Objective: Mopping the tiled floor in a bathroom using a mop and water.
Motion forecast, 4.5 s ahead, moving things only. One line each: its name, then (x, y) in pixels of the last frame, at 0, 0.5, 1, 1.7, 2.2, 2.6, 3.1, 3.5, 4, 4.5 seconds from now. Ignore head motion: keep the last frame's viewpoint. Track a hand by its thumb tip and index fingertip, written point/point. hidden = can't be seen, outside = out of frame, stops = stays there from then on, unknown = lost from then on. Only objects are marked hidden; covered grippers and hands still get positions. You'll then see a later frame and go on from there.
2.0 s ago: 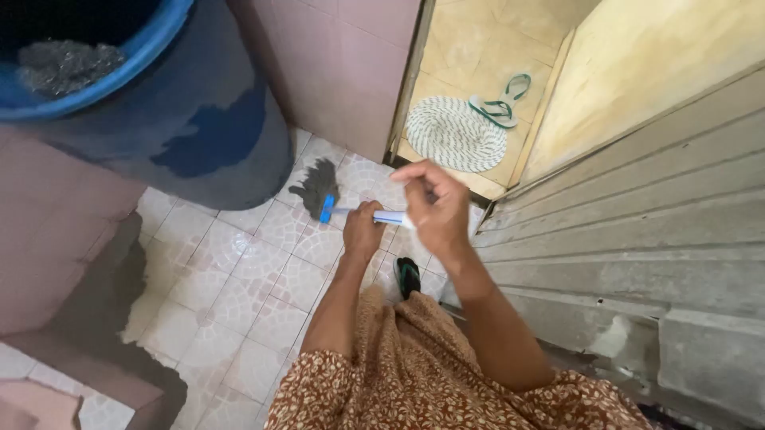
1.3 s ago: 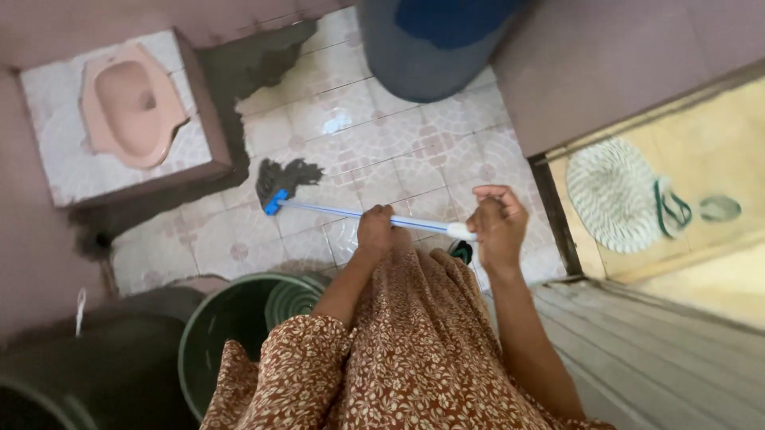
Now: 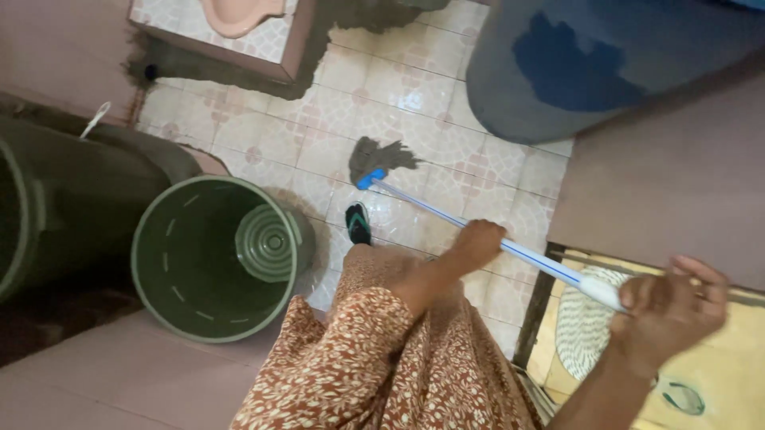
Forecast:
mop with blue-and-white handle: (445, 215) (283, 172) (325, 176) (388, 206) (248, 186) (225, 172) (397, 193) (511, 163) (512, 76) (510, 73)
left hand: (499, 249)/(501, 242) (344, 202)/(335, 175) (410, 200)/(406, 175) (454, 220)/(448, 212) (313, 205)/(298, 181) (296, 191)/(277, 168) (457, 214)/(458, 199) (542, 208)/(554, 195) (522, 141)/(527, 132) (514, 141)/(520, 139)
right hand: (677, 270)/(673, 270) (382, 189)/(375, 188) (478, 184)/(471, 178) (598, 205)/(598, 201) (324, 195)/(315, 194) (299, 166)/(291, 166) (567, 196)/(561, 188) (667, 231)/(666, 218) (544, 181)/(537, 168) (542, 210)/(554, 201)

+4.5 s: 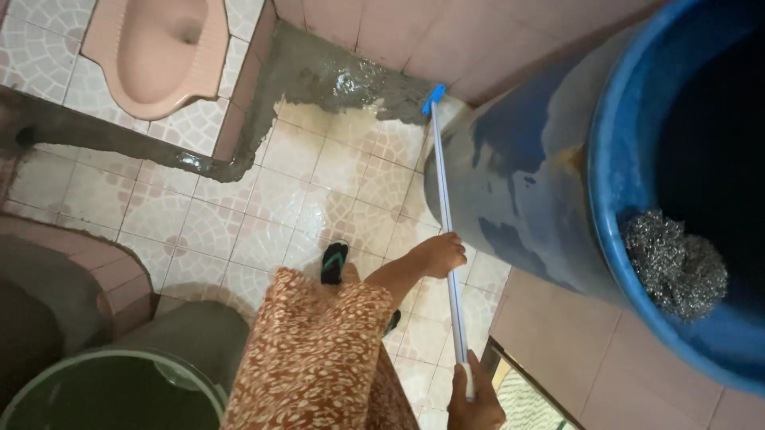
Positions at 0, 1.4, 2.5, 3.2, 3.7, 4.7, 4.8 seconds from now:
mop with blue-and-white handle: (445, 209) (252, 268) (444, 202) (314, 308) (343, 350) (421, 230) (404, 239)
left hand: (445, 268)/(451, 267) (339, 275)/(330, 282) (473, 244)/(482, 240) (382, 321)/(380, 308) (405, 336)/(403, 338) (459, 266)/(464, 265) (440, 269)/(448, 267)
right hand: (458, 372)/(471, 359) (409, 333)/(388, 339) (568, 350)/(545, 353) (498, 356)/(479, 365) outside (576, 381)/(556, 380) (567, 371)/(548, 372)

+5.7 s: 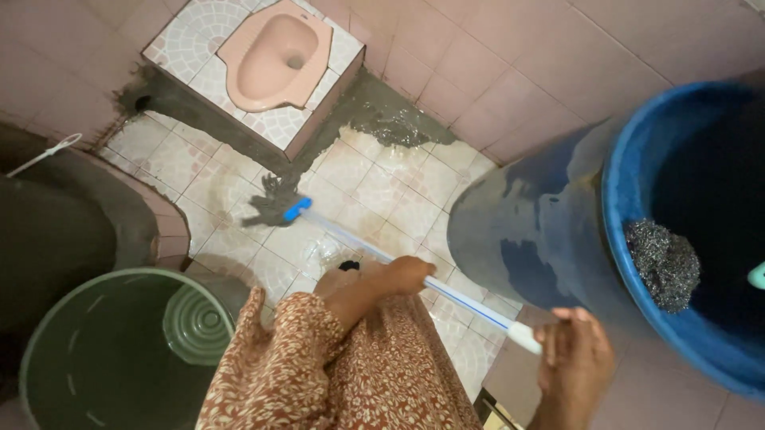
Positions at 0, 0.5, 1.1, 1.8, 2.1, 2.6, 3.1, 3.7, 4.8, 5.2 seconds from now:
mop with blue-and-white handle: (374, 251) (462, 234) (421, 235) (306, 256) (367, 263) (470, 204) (480, 208) (319, 252) (283, 303) (261, 296)
left hand: (424, 287)/(429, 280) (484, 290)/(497, 286) (454, 276)/(459, 272) (372, 285)/(374, 277) (415, 306)/(422, 297) (501, 258)/(499, 251) (519, 255)/(515, 253) (375, 278)/(380, 269) (366, 292)/(355, 279) (334, 269)/(325, 283)
right hand: (578, 312)/(559, 315) (617, 386)/(588, 385) (592, 346)/(573, 346) (483, 291)/(466, 298) (567, 354)/(546, 354) (558, 309)/(541, 309) (657, 339)/(633, 339) (511, 292)/(495, 291) (407, 293)/(399, 304) (351, 315)/(350, 324)

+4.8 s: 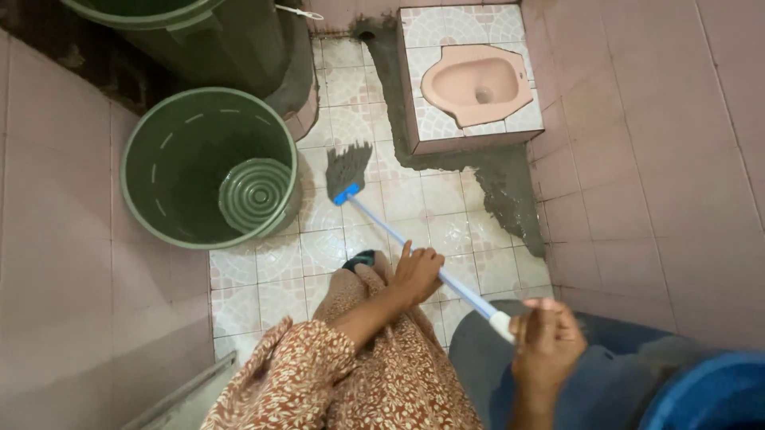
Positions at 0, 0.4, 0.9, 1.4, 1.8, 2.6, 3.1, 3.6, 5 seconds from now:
mop with blue-and-white handle: (396, 238) (397, 219) (351, 81) (357, 59) (398, 161) (368, 133) (351, 21) (350, 125) (327, 162)
left hand: (441, 280)/(440, 264) (442, 244)/(429, 249) (398, 125)/(385, 128) (397, 108)/(389, 111) (447, 203)/(434, 208) (415, 166)/(402, 173) (398, 62)/(388, 68) (400, 158)/(392, 160) (372, 181)/(360, 193)
right hand: (546, 303)/(528, 307) (499, 285)/(486, 292) (419, 133)/(410, 143) (416, 110)/(407, 119) (497, 225)/(484, 231) (452, 199)/(443, 211) (440, 58)/(426, 75) (437, 165)/(426, 175) (401, 336)/(399, 324)

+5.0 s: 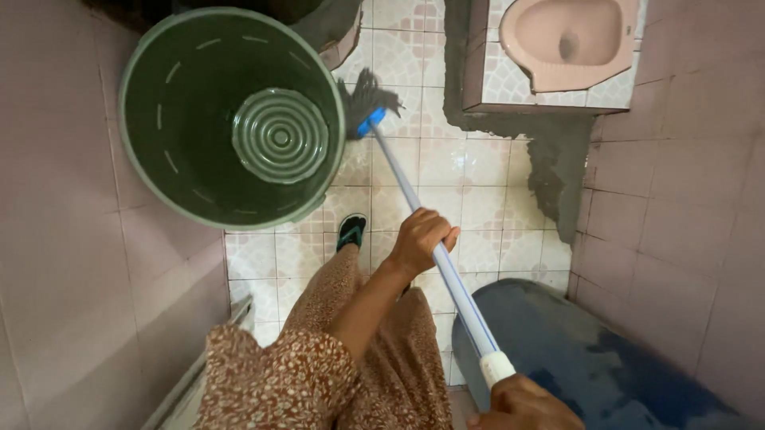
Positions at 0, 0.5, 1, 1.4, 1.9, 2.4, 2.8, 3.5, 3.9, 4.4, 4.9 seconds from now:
mop with blue-and-white handle: (411, 198) (377, 133) (449, 326) outside (487, 309) (507, 191) (493, 285) outside (600, 419) (551, 339) (467, 332)
left hand: (457, 227)/(442, 240) (425, 159)/(410, 168) (489, 354)/(479, 358) outside (512, 353)/(499, 350) (502, 231)/(491, 232) (490, 319)/(480, 317) outside outside (506, 363)/(505, 369) (439, 345)/(442, 345)
right hand: outside/(475, 422) (484, 268)/(460, 266) outside outside outside (624, 404)/(593, 383) outside outside outside outside outside

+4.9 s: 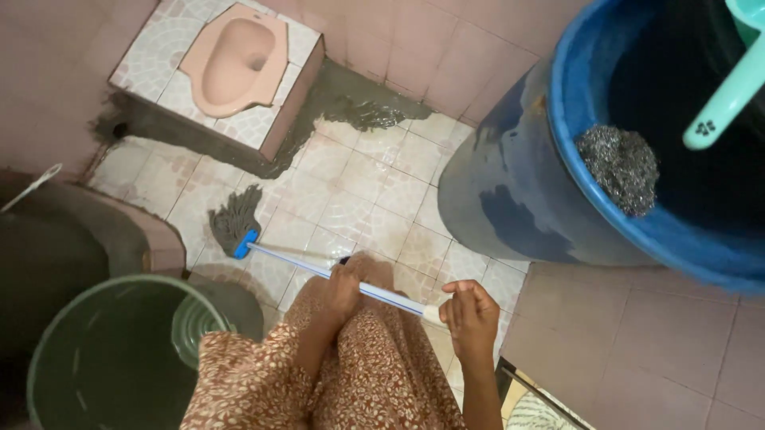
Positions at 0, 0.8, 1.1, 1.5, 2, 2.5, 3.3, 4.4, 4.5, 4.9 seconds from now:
mop with blue-and-white handle: (318, 270) (439, 240) (436, 167) (443, 145) (410, 197) (401, 281) (495, 377) (401, 255) (413, 282) (454, 383)
left hand: (360, 285)/(363, 281) (455, 265)/(449, 267) (425, 224)/(435, 193) (444, 198)/(455, 183) (439, 234)/(438, 230) (437, 310)/(430, 310) (500, 413)/(497, 410) (399, 295)/(407, 287) (410, 320)/(415, 315) (445, 429)/(446, 415)
right hand: (463, 283)/(448, 289) (497, 348)/(483, 345) (449, 237)/(442, 239) (466, 211)/(454, 214) (515, 262)/(497, 266) (519, 383)/(498, 380) outside (462, 391)/(449, 381) outside outside

